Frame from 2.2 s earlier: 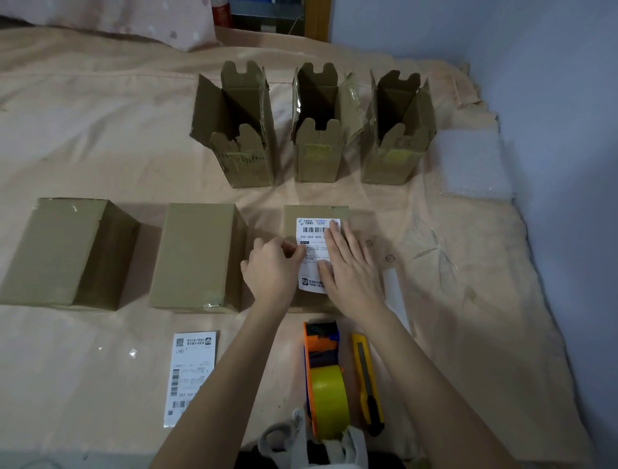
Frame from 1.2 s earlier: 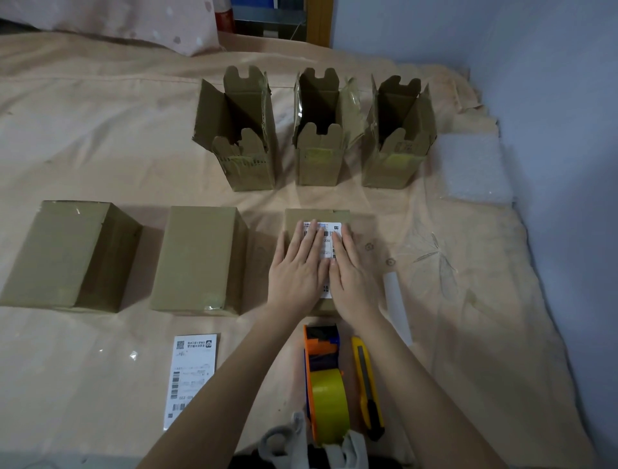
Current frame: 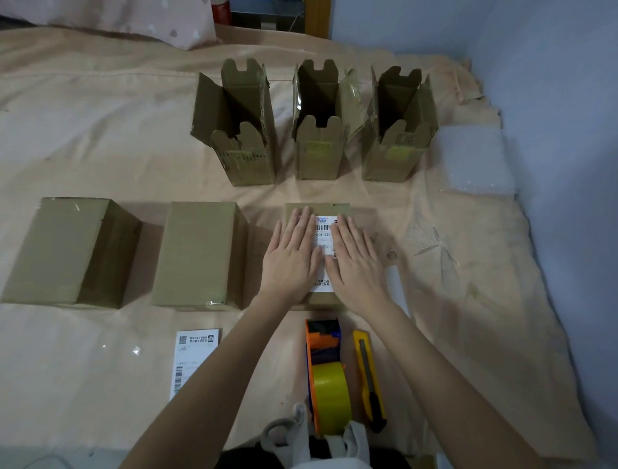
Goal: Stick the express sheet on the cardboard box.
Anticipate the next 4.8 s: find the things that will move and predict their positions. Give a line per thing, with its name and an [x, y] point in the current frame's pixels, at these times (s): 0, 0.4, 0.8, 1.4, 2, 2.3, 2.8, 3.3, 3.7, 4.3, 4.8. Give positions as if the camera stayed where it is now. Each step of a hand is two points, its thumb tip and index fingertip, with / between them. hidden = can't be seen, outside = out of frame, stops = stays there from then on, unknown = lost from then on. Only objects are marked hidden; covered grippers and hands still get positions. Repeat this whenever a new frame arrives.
small sealed cardboard box: [318, 255] [318, 255] [318, 255] [318, 255] [318, 255] [319, 256] [315, 249] [325, 239] [312, 241] [282, 202] [111, 118]
white express label: [320, 254] [320, 254] [320, 254] [320, 254] [320, 254] [320, 253] [315, 244] [298, 230] hidden hidden hidden
left hand: [316, 242]/[307, 217] [308, 241]/[296, 212] [330, 269]/[323, 241] [324, 267]/[318, 246] [322, 245]/[307, 211] [309, 251]/[283, 223] [352, 264]/[304, 234] [323, 247]/[299, 224] [351, 243]/[285, 206] [320, 194]/[255, 168] [133, 91]/[57, 70]
right hand: [329, 252]/[338, 222] [321, 282]/[320, 251] [339, 286]/[338, 259] [333, 302]/[326, 279] [332, 248]/[337, 216] [341, 250]/[357, 228] [350, 239]/[328, 247] [370, 235]/[355, 227] [359, 242]/[355, 226] [318, 202]/[320, 191] [153, 122]/[163, 118]

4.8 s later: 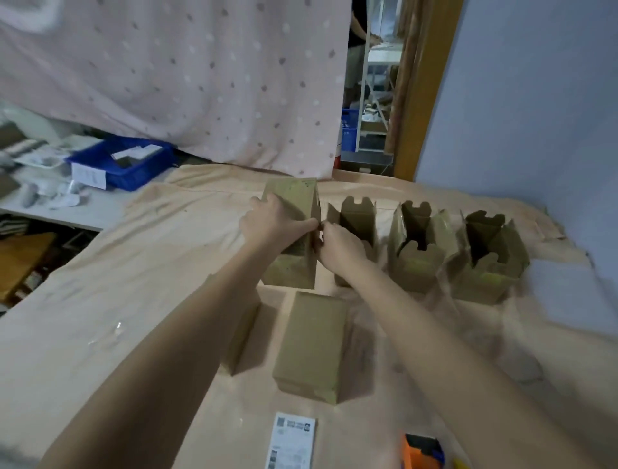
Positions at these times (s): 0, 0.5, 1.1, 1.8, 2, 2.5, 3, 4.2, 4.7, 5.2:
small sealed cardboard box: [292, 232] [271, 230] [280, 235] stops
plain sealed cardboard box: [313, 345] [313, 345] [313, 345] [313, 340] [314, 341] [321, 350] [347, 358] stops
white express label: [290, 448] [290, 448] [290, 448] [290, 448] [290, 448] [290, 448] [290, 448] [281, 464] [263, 444] [253, 431]
left hand: [316, 220]/[273, 204] [287, 225]/[261, 211] [298, 230]/[272, 218] [296, 292]/[281, 286] [296, 314]/[284, 309] [315, 334]/[304, 326] [336, 342]/[324, 331] [272, 444]/[262, 421] [258, 422]/[252, 417] [245, 412]/[239, 407]
right hand: [317, 237]/[320, 234] [291, 252]/[292, 253] [296, 247]/[297, 255] [328, 294]/[329, 286] [336, 320]/[346, 307] [336, 353]/[341, 345] [364, 359]/[364, 350] [298, 457]/[305, 452] [284, 446]/[283, 445] [271, 440]/[280, 435]

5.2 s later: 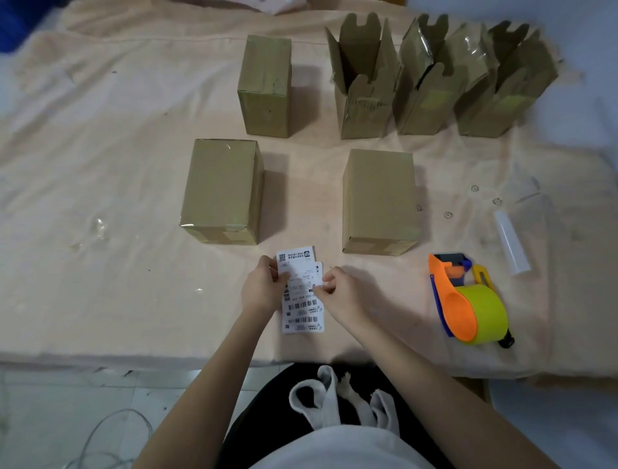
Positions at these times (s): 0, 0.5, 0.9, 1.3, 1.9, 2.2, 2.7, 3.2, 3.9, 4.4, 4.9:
white express label: [298, 284] [296, 262] [300, 256] [310, 232] [353, 207] [377, 193] [375, 185] [372, 195] [375, 200] stops
white express label: [304, 311] [292, 289] stops
left hand: [284, 272]/[276, 269] [280, 265]/[273, 268] [294, 274]/[287, 266] [296, 245]/[289, 248] [344, 231]/[330, 222] [365, 215]/[350, 205] [364, 207]/[349, 198] [386, 223]/[376, 205] [388, 225]/[392, 222] [391, 225]/[395, 221] [396, 218]/[394, 222]
right hand: [316, 287]/[323, 282] [321, 282]/[333, 286] [330, 271]/[322, 273] [336, 251]/[333, 253] [378, 240]/[371, 239] [402, 237]/[397, 235] [402, 223]/[395, 219] [398, 224]/[394, 227] stops

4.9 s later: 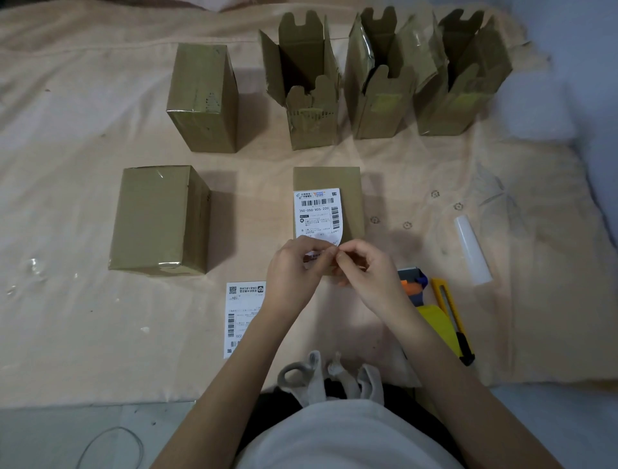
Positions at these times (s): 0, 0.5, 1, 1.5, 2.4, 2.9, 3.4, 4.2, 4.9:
white express label: [319, 226] [316, 226] [320, 223] [330, 224] [335, 228] [343, 233] [336, 234] [330, 232] [337, 228]
white label backing paper: hidden hidden hidden hidden hidden hidden hidden [365, 235] [418, 236]
left hand: [334, 248]/[335, 250] [310, 246]/[313, 239] [316, 252]/[332, 253] [336, 244]/[326, 249] [324, 242]/[333, 236] [335, 246]/[344, 242] [334, 239]/[320, 230] [320, 227]/[313, 233] [325, 223]/[319, 228]
right hand: [337, 252]/[332, 257] [342, 262]/[336, 267] [335, 245]/[336, 254] [332, 252]/[340, 261] [341, 233]/[343, 239] [355, 236]/[353, 241] [342, 239]/[340, 238] [377, 231]/[378, 233] [440, 233]/[440, 232]

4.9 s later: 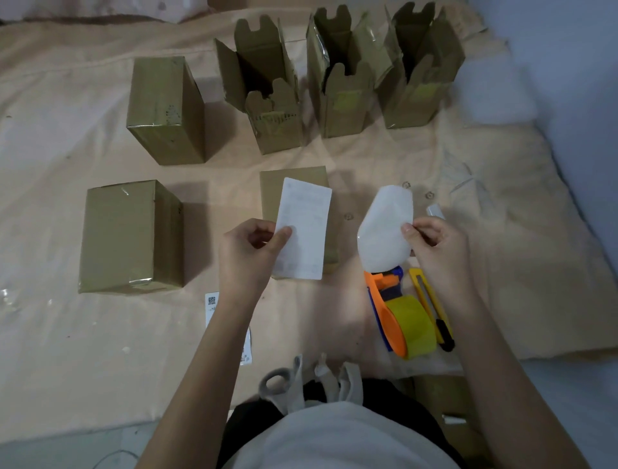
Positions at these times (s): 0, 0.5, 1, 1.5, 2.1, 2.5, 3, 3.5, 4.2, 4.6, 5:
white express label: [301, 229] [322, 231] [318, 230] [313, 215] [311, 214] [326, 231] [323, 229] [314, 219] [299, 213] stops
white label backing paper: [385, 229] [428, 230] stops
left hand: [289, 226]/[283, 231] [310, 228]/[304, 233] [306, 228]/[302, 235] [317, 219]/[313, 224] [333, 219]/[299, 203] [356, 240]/[289, 204] [299, 219]/[298, 229] [291, 215]/[290, 224] [282, 203]/[278, 217] stops
right hand: [406, 225]/[406, 223] [436, 221]/[438, 220] [445, 214]/[444, 215] [328, 213]/[317, 212] [317, 211]/[318, 208] [335, 219]/[330, 220] [339, 218]/[333, 221] [335, 212]/[334, 205] [318, 210]/[316, 209] [315, 210]/[316, 208] [315, 210]/[330, 208]

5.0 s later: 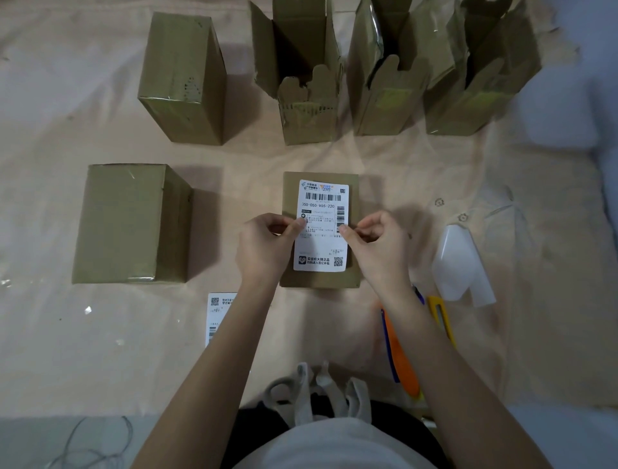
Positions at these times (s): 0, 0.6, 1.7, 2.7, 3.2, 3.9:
left hand: [302, 215]/[296, 226] [301, 216]/[297, 226] [301, 216]/[287, 219] [334, 214]/[321, 185] [306, 215]/[294, 188] [331, 217]/[313, 188]
right hand: [341, 225]/[360, 227] [341, 225]/[361, 229] [340, 226]/[357, 225] [337, 227]/[341, 194] [317, 218]/[317, 194] [342, 220]/[350, 186]

